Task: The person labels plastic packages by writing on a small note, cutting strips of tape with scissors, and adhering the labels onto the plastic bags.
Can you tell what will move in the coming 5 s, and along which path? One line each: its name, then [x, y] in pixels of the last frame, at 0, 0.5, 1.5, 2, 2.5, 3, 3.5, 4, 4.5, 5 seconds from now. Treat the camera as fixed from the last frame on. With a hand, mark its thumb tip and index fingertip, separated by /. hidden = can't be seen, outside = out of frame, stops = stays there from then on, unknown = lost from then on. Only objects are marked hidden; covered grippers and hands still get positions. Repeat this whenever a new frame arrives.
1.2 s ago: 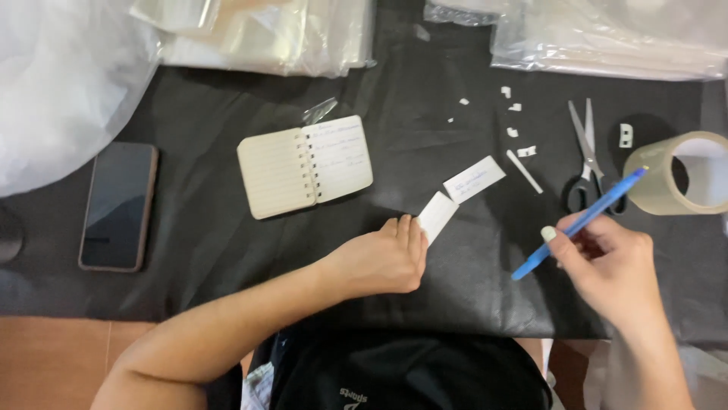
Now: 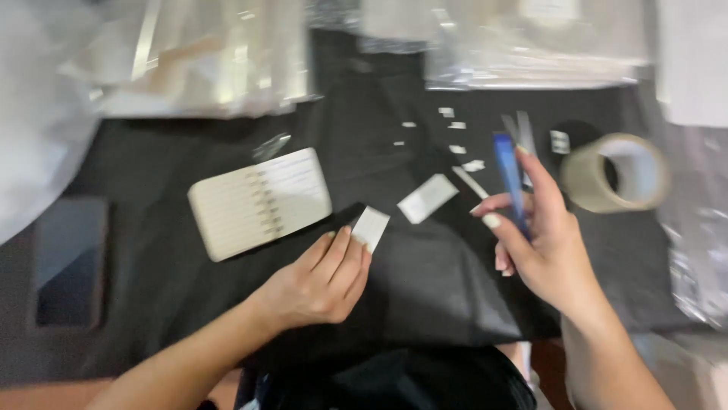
blue ballpoint pen: [511, 182] [361, 195] [530, 293] [531, 271] [491, 237] [495, 263] [488, 245] [485, 246] [488, 245] [492, 241]
small white paper slip: [369, 230] [304, 196] [329, 192] [416, 250] stops
left hand: [364, 259]/[363, 253] [290, 239]/[293, 222] [318, 282]/[314, 221] [390, 333]/[397, 270] [386, 332]/[392, 268] stops
right hand: [494, 219]/[522, 156] [447, 230]/[319, 148] [497, 297]/[528, 251] [456, 264]/[454, 261] [417, 250]/[412, 252] [417, 259]/[415, 258] [422, 251]/[416, 255] [418, 251]/[415, 259] [420, 252]/[419, 259] [429, 248]/[425, 252]

